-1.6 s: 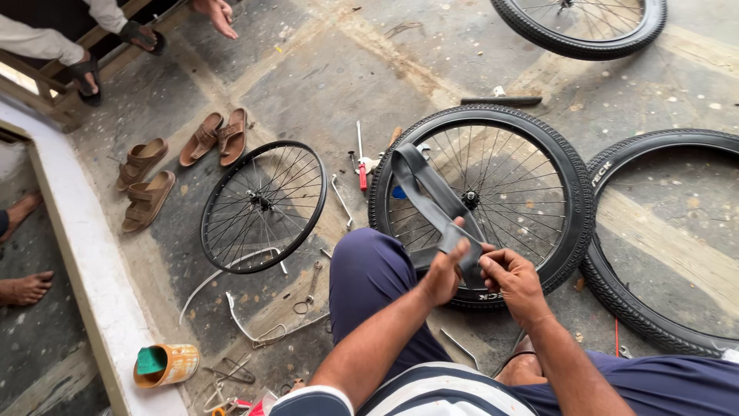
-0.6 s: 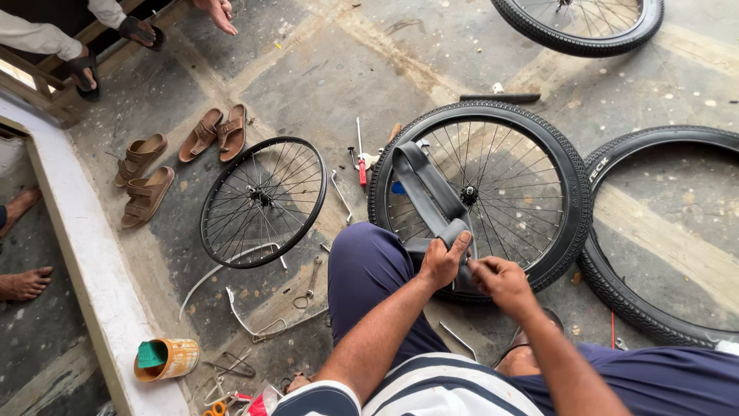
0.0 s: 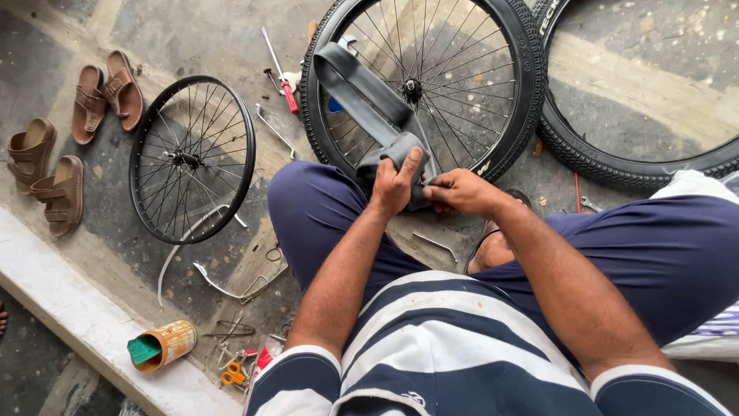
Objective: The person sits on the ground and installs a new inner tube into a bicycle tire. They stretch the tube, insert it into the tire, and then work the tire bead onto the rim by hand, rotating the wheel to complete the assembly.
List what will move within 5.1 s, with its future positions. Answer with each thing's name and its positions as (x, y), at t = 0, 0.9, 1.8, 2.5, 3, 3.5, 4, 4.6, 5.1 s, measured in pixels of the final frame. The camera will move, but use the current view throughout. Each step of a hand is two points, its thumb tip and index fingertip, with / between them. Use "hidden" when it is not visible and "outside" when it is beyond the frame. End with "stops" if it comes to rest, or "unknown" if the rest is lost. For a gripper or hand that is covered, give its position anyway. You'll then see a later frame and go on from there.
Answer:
grey rubber inner tube: (375, 116) (380, 122) (381, 120) (379, 121) (383, 112) (372, 113) (377, 108) (386, 105) (392, 92)
left hand: (416, 151)/(426, 161) (415, 151)/(425, 159) (431, 159)/(431, 156) (431, 164)/(429, 157) (448, 152)/(426, 174) (442, 154)/(428, 172) (446, 150)/(433, 168) (444, 130)/(438, 146) (419, 129)/(424, 138)
right hand: (424, 192)/(425, 202) (431, 177)/(431, 198) (436, 182)/(437, 178) (442, 185)/(444, 176) (453, 163)/(449, 169) (452, 155)/(445, 164) (462, 163)/(459, 153) (477, 146)/(473, 139) outside

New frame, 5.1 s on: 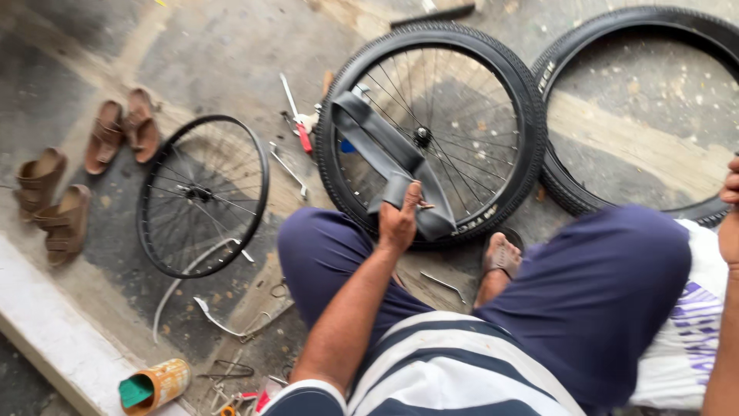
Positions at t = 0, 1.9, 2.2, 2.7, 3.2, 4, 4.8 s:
grey rubber inner tube: (390, 156) (400, 182) (406, 167) (409, 178) (389, 191) (367, 222) (379, 218)
left hand: (415, 186)/(419, 195) (405, 195)/(426, 183) (412, 204)/(403, 180) (406, 223)/(405, 216) (387, 235)/(393, 221) (401, 233)/(419, 218) (396, 221)/(418, 205)
right hand: (704, 189)/(696, 183) (704, 157)/(702, 147) (653, 170)/(662, 163) (563, 260)/(563, 255) (569, 224)/(570, 225) (451, 241)/(458, 233) (443, 252)/(444, 217)

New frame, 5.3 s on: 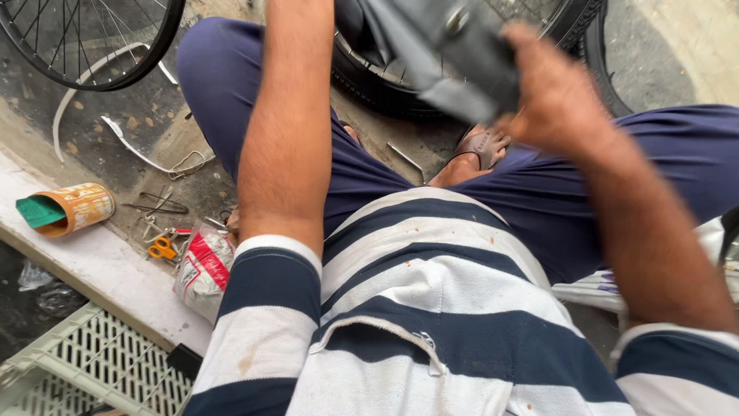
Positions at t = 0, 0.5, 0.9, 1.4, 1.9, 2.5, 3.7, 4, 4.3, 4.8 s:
grey rubber inner tube: (433, 52) (423, 4) outside (416, 2) (396, 3) outside outside outside (455, 16) outside

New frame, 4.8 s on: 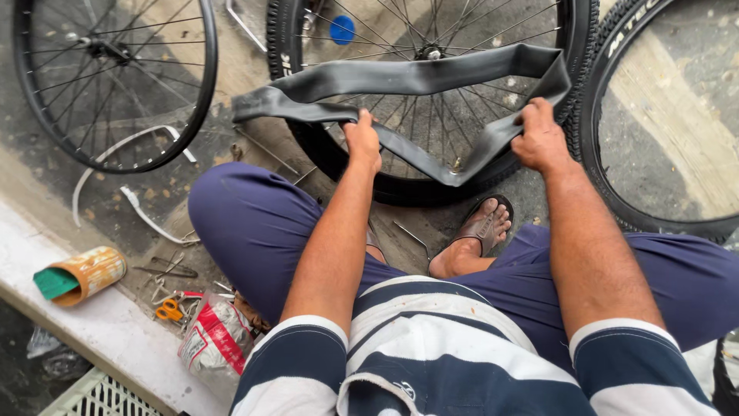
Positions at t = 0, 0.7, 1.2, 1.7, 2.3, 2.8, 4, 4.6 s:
grey rubber inner tube: (410, 81) (415, 96) (417, 97) (421, 100) (408, 91) (428, 85) (403, 77) (401, 76)
left hand: (364, 109)/(365, 111) (343, 116)/(324, 116) (355, 119)/(339, 118) (343, 127)/(330, 118) (415, 188)/(425, 172) (413, 185)/(416, 170) (404, 177)/(401, 171) (407, 180)/(404, 169)
right hand: (519, 136)/(520, 117) (532, 121)/(529, 111) (532, 131)/(526, 91) (540, 92)/(537, 72) (461, 150)/(449, 141) (468, 162)/(451, 155) (457, 168)/(445, 163) (446, 179)/(442, 173)

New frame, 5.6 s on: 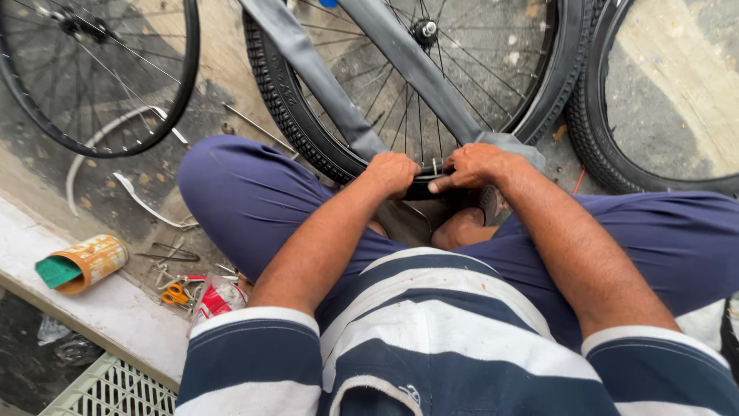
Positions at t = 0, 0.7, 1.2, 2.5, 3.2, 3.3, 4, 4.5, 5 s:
grey rubber inner tube: (404, 69) (411, 76) (414, 77) (420, 75) (428, 81) (433, 84) (435, 83) (432, 82) (406, 65)
bicycle wheel with black knobby tire: (421, 49) (417, 55) (417, 54) (421, 55) (436, 52) (438, 54) (436, 55) (427, 58) (406, 37)
left hand: (402, 183)/(411, 179) (413, 170)/(419, 159) (430, 160)/(439, 159) (428, 167)/(431, 153) (434, 169)/(438, 158) (435, 169)/(439, 159) (436, 167)/(438, 158) (433, 169)/(437, 159) (423, 171)/(410, 147)
right hand: (440, 190)/(448, 171) (447, 197)/(443, 181) (451, 189)/(451, 182) (446, 196)/(443, 182) (455, 195)/(455, 190) (454, 192)/(455, 190) (457, 194)/(455, 188) (455, 176)/(453, 170) (438, 164)/(437, 152)

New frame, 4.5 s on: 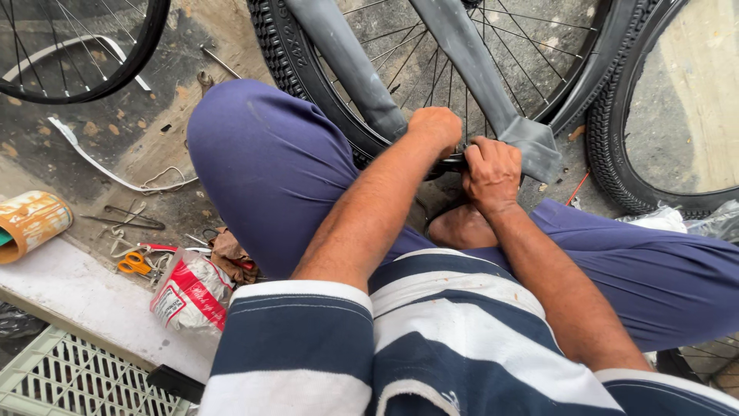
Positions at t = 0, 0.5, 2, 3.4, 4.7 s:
grey rubber inner tube: (462, 52) (440, 25) outside outside outside
bicycle wheel with black knobby tire: (456, 21) outside outside outside outside
left hand: (440, 149)/(445, 138) (433, 151)/(423, 121) (410, 133)/(399, 116) (431, 145)/(420, 124) (419, 142)/(412, 128)
right hand: (468, 163)/(469, 156) (451, 146)/(454, 133) outside (439, 116)/(440, 115) (424, 125)/(429, 117)

